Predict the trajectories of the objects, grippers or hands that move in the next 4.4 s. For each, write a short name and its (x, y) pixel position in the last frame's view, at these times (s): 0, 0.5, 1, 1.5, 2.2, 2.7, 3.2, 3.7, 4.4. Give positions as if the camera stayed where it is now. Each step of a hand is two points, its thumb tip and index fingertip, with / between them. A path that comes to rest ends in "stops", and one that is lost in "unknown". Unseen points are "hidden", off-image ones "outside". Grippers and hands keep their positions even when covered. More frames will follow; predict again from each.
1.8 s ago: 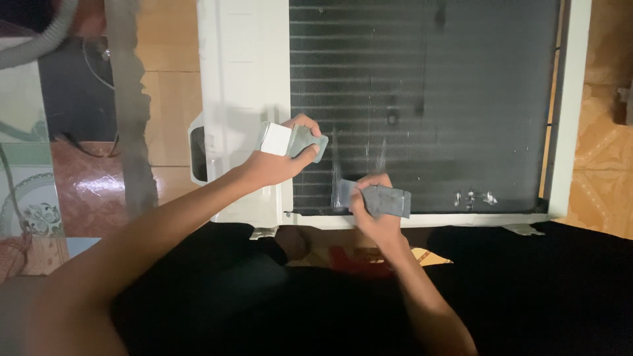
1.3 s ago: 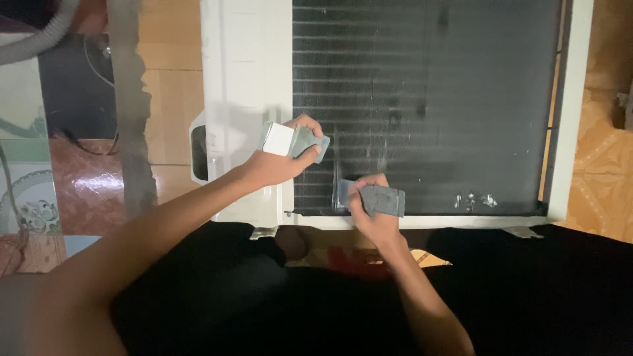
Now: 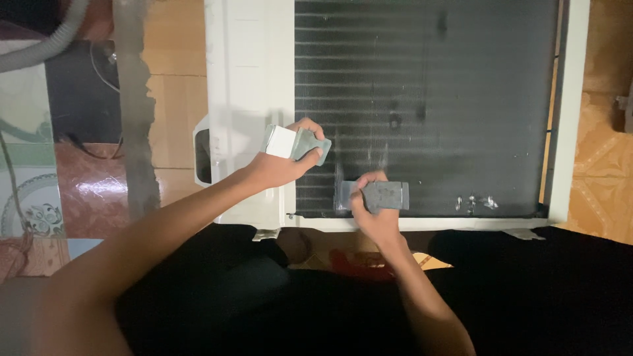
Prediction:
bent metal plate with white patch: (298, 144) (297, 145) (298, 144) (298, 145) (297, 145) (298, 146) (297, 145) (293, 146) (336, 176)
gray metal plate: (376, 195) (375, 191) (372, 189) (376, 192) (373, 181) (374, 174) (368, 174) (367, 170) (489, 203)
left hand: (317, 151)/(320, 139) (317, 152)/(319, 140) (317, 152)/(319, 141) (317, 152)/(319, 140) (315, 152)/(319, 141) (315, 153)/(319, 142) (316, 154)/(318, 142) (317, 146)/(318, 136) (365, 199)/(356, 171)
right hand: (358, 190)/(362, 188) (355, 186)/(357, 185) (352, 185)/(353, 183) (354, 185)/(355, 184) (352, 178)/(353, 175) (355, 171)/(355, 167) (347, 175)/(348, 170) (348, 169)/(350, 157) (454, 193)/(473, 174)

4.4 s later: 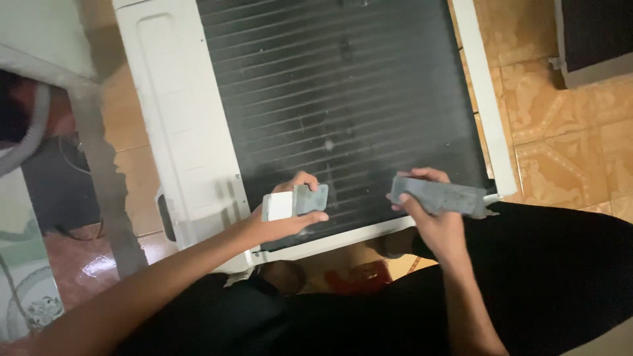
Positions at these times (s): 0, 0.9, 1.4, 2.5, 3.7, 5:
gray metal plate: (437, 197) (400, 195) (386, 197) (373, 197) (373, 194) (376, 192)
left hand: (326, 217)/(313, 193) (321, 228)/(318, 198) (316, 224)/(312, 192) (313, 222)/(309, 192) stops
right hand: (404, 195)/(417, 173) (376, 202)/(384, 184) (364, 203)/(367, 190) (347, 201)/(351, 189) (350, 197)/(351, 184) (355, 195)/(354, 183)

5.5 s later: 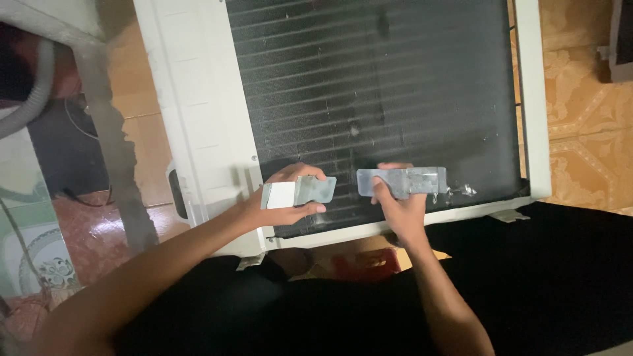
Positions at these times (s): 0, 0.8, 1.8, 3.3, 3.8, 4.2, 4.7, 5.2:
bent metal plate with white patch: (298, 193) (297, 192) (289, 187) (270, 147) (260, 152) (267, 198) (263, 191) (287, 214)
gray metal plate: (401, 182) (390, 183) (415, 164) (429, 52) (367, 151) (364, 195) (361, 219) (357, 220)
left hand: (325, 206)/(322, 178) (324, 207)/(322, 178) (316, 188)/(317, 168) (302, 142)/(289, 112) (282, 155)/(286, 144) (298, 219)/(293, 179) (291, 218)/(284, 179) (308, 238)/(302, 200)
right hand: (376, 180)/(378, 169) (370, 183)/(369, 173) (395, 160)/(394, 145) (394, 43)/(431, 42) (328, 161)/(350, 144) (338, 198)/(345, 182) (330, 219)/(345, 205) (327, 218)/(343, 205)

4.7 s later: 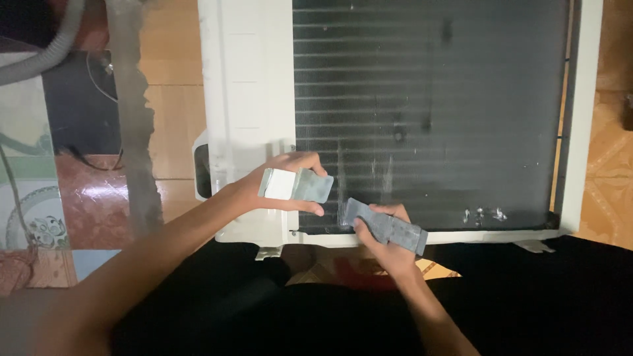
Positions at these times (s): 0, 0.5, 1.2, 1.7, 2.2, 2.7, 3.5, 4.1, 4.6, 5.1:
bent metal plate with white patch: (297, 186) (315, 213) (315, 208) (314, 205) (315, 204) (316, 204) (314, 194) (294, 276) (308, 218) (312, 218)
gray metal plate: (386, 228) (383, 229) (391, 223) (387, 224) (390, 222) (386, 220) (384, 215) (383, 208) (401, 209) (404, 208)
left hand: (323, 218)/(319, 177) (334, 240)/(333, 201) (332, 240)/(334, 198) (334, 239)/(333, 198) (335, 237)/(335, 197) (335, 238)/(335, 199) (344, 227)/(340, 189) (342, 255)/(325, 238) (331, 195)/(330, 187) (344, 203)/(327, 194)
right hand: (353, 224)/(371, 212) (352, 222)/(370, 212) (358, 220)/(379, 212) (360, 217)/(374, 212) (365, 217)/(380, 209) (362, 216)/(377, 208) (362, 214)/(378, 204) (359, 210)/(374, 196) (375, 208)/(381, 195) (383, 202)/(385, 194)

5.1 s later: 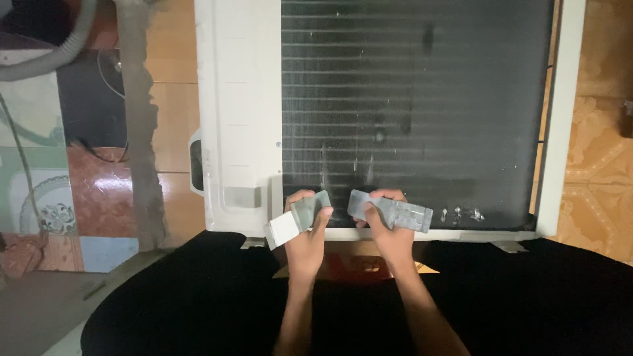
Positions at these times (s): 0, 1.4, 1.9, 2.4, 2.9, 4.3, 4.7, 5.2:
bent metal plate with white patch: (298, 220) (292, 223) (294, 224) (299, 226) (334, 228) (389, 232) stops
gray metal plate: (390, 212) (385, 219) (394, 216) (385, 222) (500, 238) (481, 219) (444, 253) (444, 246)
left hand: (329, 205)/(314, 197) (323, 202)/(307, 198) (326, 203)/(310, 199) (331, 208)/(315, 202) (370, 218)/(354, 209) (428, 237)/(406, 216) (423, 239)/(406, 217) (416, 239)/(406, 215)
right hand: (369, 205)/(371, 198) (361, 212)/(367, 209) (366, 211)/(378, 208) (363, 216)/(370, 212) (474, 221)/(483, 216) (464, 221)/(477, 241) (452, 247)/(459, 245) (459, 248)/(458, 237)

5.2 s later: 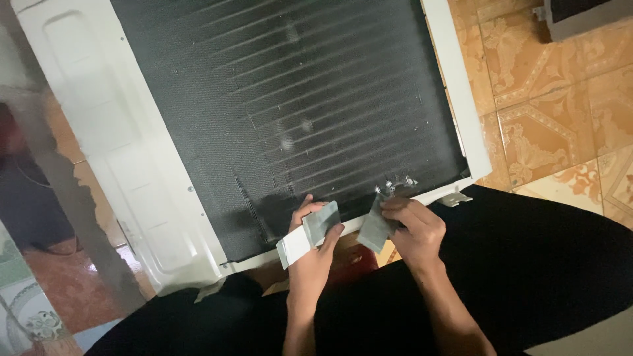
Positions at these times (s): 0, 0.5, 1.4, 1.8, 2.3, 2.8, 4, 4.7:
bent metal plate with white patch: (308, 233) (308, 234) (308, 234) (308, 234) (315, 231) (312, 185) (306, 192) (306, 191)
gray metal plate: (376, 224) (376, 219) (367, 220) (400, 215) (464, 174) (380, 162) (355, 210) (358, 207)
left hand: (341, 229)/(322, 210) (342, 227)/(323, 211) (343, 228)/(323, 210) (342, 227)/(321, 211) (347, 223)/(330, 208) (338, 197)/(321, 197) (329, 197)/(315, 205) (331, 198)/(317, 206)
right hand: (393, 221)/(385, 212) (390, 219)/(389, 211) (384, 217)/(384, 211) (400, 197)/(405, 210) (427, 188)/(444, 180) (398, 171)/(381, 162) (365, 192)/(356, 206) (370, 184)/(359, 201)

